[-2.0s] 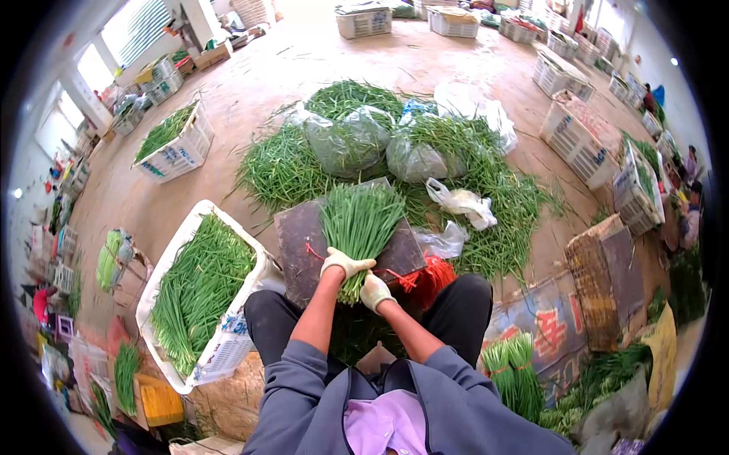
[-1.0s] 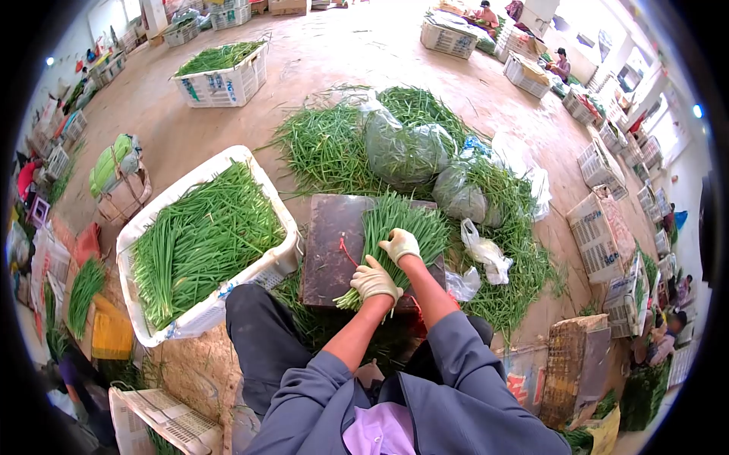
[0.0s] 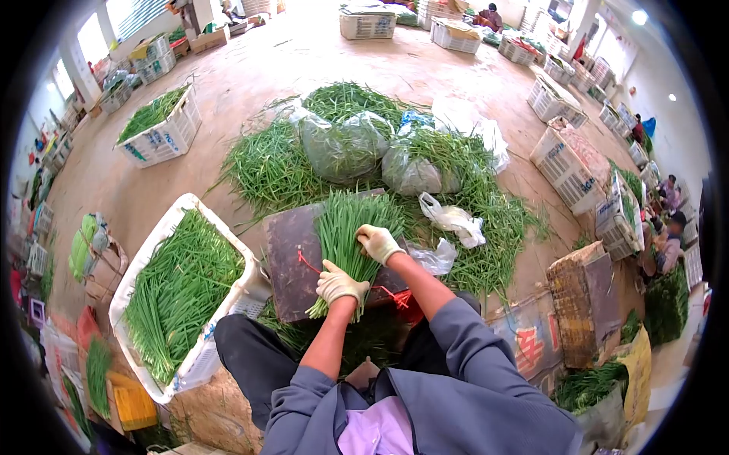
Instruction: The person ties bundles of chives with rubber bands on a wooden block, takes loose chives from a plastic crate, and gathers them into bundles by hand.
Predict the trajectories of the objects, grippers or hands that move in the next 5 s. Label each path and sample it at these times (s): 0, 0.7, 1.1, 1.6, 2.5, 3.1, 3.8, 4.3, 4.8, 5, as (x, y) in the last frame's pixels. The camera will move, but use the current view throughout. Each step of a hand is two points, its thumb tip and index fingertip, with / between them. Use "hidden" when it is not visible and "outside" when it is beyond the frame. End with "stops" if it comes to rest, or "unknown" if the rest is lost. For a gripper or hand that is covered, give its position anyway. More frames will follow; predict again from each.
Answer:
red tie band: (342, 278) (342, 278) (342, 278) (342, 278) (342, 278) (342, 278) (345, 281) (339, 280) (330, 267) (333, 266)
right hand: (357, 235)/(356, 233) (360, 234)/(358, 214) (352, 232)/(352, 209) (352, 239)/(356, 224) (350, 236)/(353, 230) (438, 177)/(434, 177) (382, 286)/(369, 299) (366, 288)/(369, 284) (349, 277)/(352, 274) (351, 279)/(354, 277)

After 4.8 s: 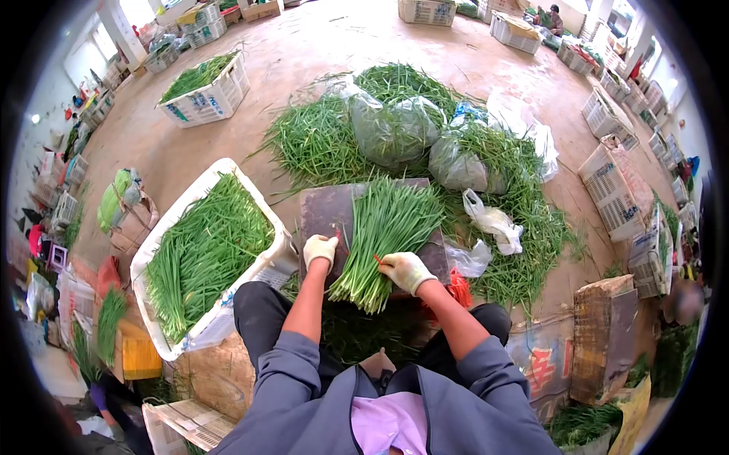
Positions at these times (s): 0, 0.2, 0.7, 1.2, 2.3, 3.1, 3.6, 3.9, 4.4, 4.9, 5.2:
bundle of green chives: (380, 241) (380, 241) (380, 241) (386, 239) (386, 238) (386, 235) (386, 232) (385, 235) (389, 251) (371, 230) (364, 226)
left hand: (334, 240)/(326, 241) (342, 238)/(333, 238) (341, 239)/(325, 236) (354, 247)/(351, 246) (360, 255)/(358, 252) (357, 256)/(357, 253) (360, 249)/(358, 248) (356, 250)/(354, 250) (366, 268)/(364, 266) (364, 284)/(335, 258) (354, 274)/(343, 258)
right hand: (379, 267)/(383, 264) (381, 269)/(384, 267) (379, 268)/(382, 266) (373, 263)/(379, 262) (363, 259)/(370, 263) (361, 256)/(367, 258) (360, 256)/(364, 256) (357, 253)/(361, 241) (367, 270)/(369, 270) (351, 241)/(356, 255) (368, 229)/(367, 234)

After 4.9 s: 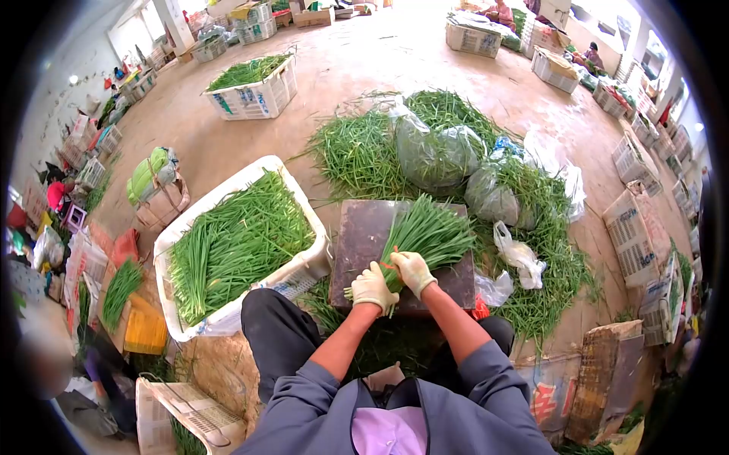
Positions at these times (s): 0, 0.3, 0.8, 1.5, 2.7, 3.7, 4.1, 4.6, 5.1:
bundle of green chives: (411, 247) (406, 242) (387, 256) (373, 257) (386, 254) (385, 255) (381, 256) (383, 261) (388, 266)
left hand: (396, 297)/(372, 269) (390, 286)/(380, 269) (385, 291)/(389, 279) (384, 303)/(382, 281) (376, 270)/(386, 281) (380, 277)/(370, 280) (385, 287)/(357, 280) (379, 301)/(380, 289) (380, 301)/(384, 291)
right hand: (393, 254)/(395, 268) (413, 244)/(411, 248) (393, 281)/(389, 279) (382, 281)/(390, 285) (368, 348)/(373, 345) (473, 230)/(465, 234) (394, 294)/(396, 287) (391, 277)/(394, 276) (399, 279)/(399, 279)

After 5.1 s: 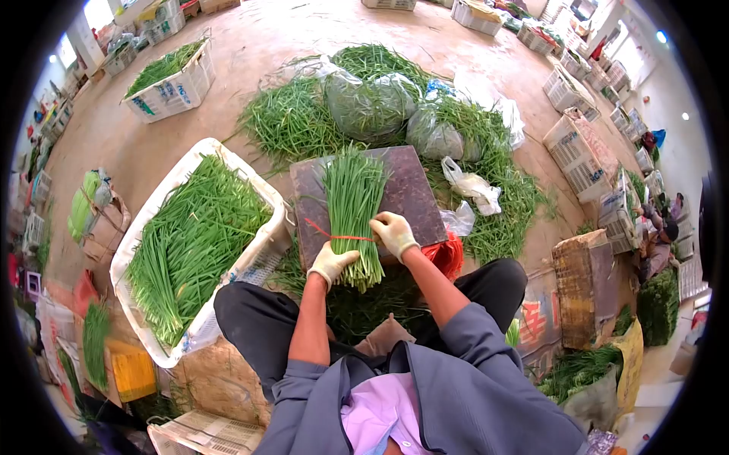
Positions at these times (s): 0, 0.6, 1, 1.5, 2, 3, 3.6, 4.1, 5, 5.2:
bundle of green chives: (354, 216) (354, 216) (346, 220) (332, 227) (400, 197) (370, 253) (362, 176) (352, 195) stops
left hand: (357, 253)/(356, 243) (365, 250)/(350, 246) (363, 259)/(333, 249) (351, 278)/(345, 248) (354, 249)/(337, 207) (355, 246)/(345, 215) (353, 240)/(324, 222) (317, 209)/(310, 210) (357, 248)/(319, 217) (358, 249)/(320, 217)
right hand: (370, 226)/(369, 227) (367, 269)/(367, 262) (389, 254)/(393, 259) (363, 240)/(350, 243) (375, 270)/(363, 254) (353, 252)/(347, 242) (353, 229)/(354, 228) (372, 222)/(371, 222) (359, 224)/(364, 228) (362, 226)/(366, 228)

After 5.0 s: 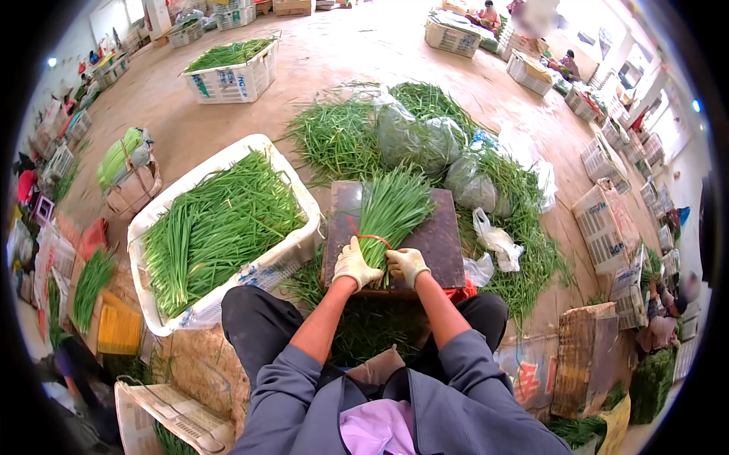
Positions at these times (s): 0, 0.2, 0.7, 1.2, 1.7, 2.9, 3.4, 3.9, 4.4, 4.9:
left hand: (380, 274)/(351, 236) (380, 275)/(351, 236) (379, 275)/(350, 237) (379, 276)/(350, 237) (393, 254)/(351, 234) (389, 262)/(354, 228) (388, 262)/(353, 228) (386, 253)/(348, 230) (387, 265)/(354, 240) (385, 264)/(356, 242)
right hand: (386, 252)/(390, 256) (389, 255)/(392, 257) (391, 336)/(394, 330) (381, 266)/(386, 256) (389, 262)/(387, 258) (362, 359)/(363, 360) (377, 275)/(380, 269) (395, 238)/(397, 244) (395, 232)/(396, 232) (378, 290)/(373, 288)

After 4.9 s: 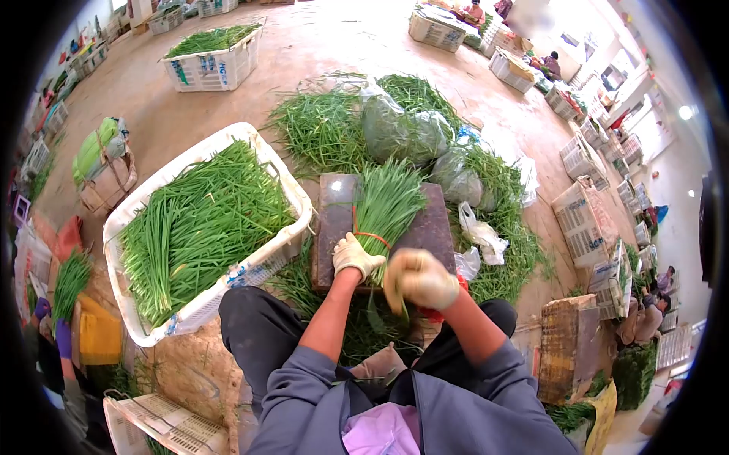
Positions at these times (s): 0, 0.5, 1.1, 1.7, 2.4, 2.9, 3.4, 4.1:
bundle of green chives: (382, 218) (393, 229) (388, 230) (389, 229) (388, 230) (398, 229) stops
left hand: (381, 260)/(350, 238) (369, 263)/(359, 221) (318, 222)/(319, 225) (336, 233)/(339, 235) (343, 238)/(340, 233) (353, 248)/(351, 247) (360, 255)/(365, 266) (356, 262)/(353, 261)
right hand: (393, 292)/(385, 289) (393, 272)/(394, 265) (390, 264)/(388, 262) (359, 246)/(365, 242) (380, 259)/(379, 256) (384, 258)/(383, 256) (377, 258)/(378, 257) (379, 351)/(371, 339)

